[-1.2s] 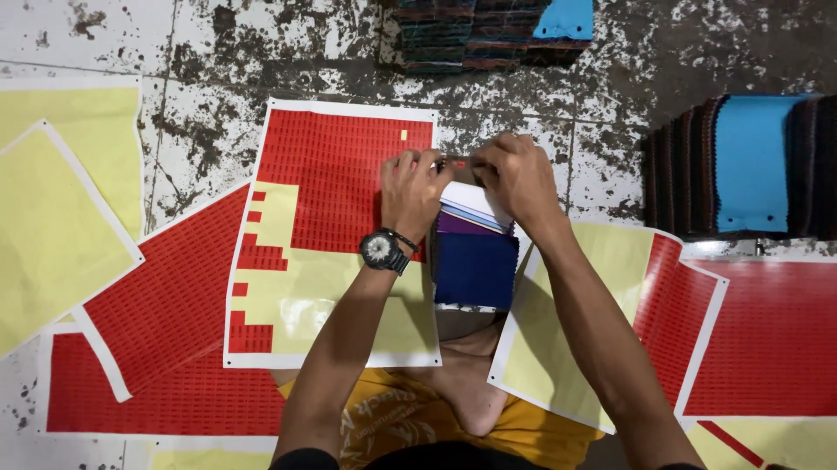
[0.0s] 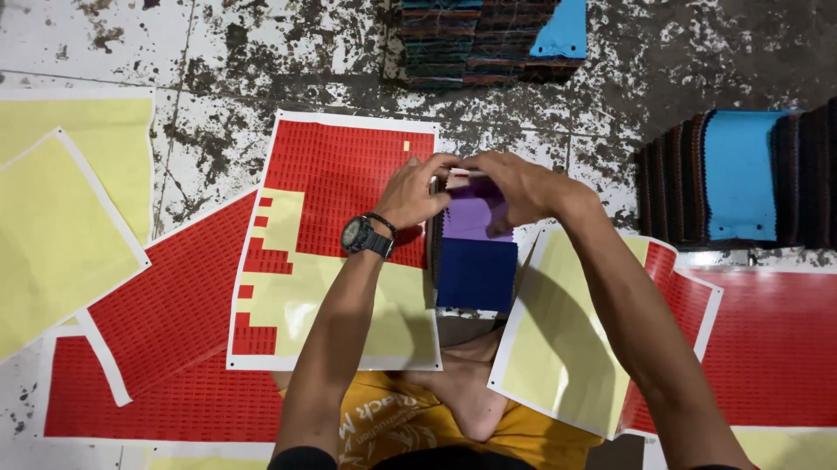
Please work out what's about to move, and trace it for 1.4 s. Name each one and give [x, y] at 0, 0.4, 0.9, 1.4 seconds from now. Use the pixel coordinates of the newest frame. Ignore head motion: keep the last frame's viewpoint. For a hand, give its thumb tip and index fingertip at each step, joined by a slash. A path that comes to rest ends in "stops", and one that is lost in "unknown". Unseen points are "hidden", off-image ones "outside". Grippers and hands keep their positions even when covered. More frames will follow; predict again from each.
right hand: [492, 230]/[461, 168] [477, 176]/[475, 168] [496, 239]/[491, 234] [467, 315]/[467, 295]

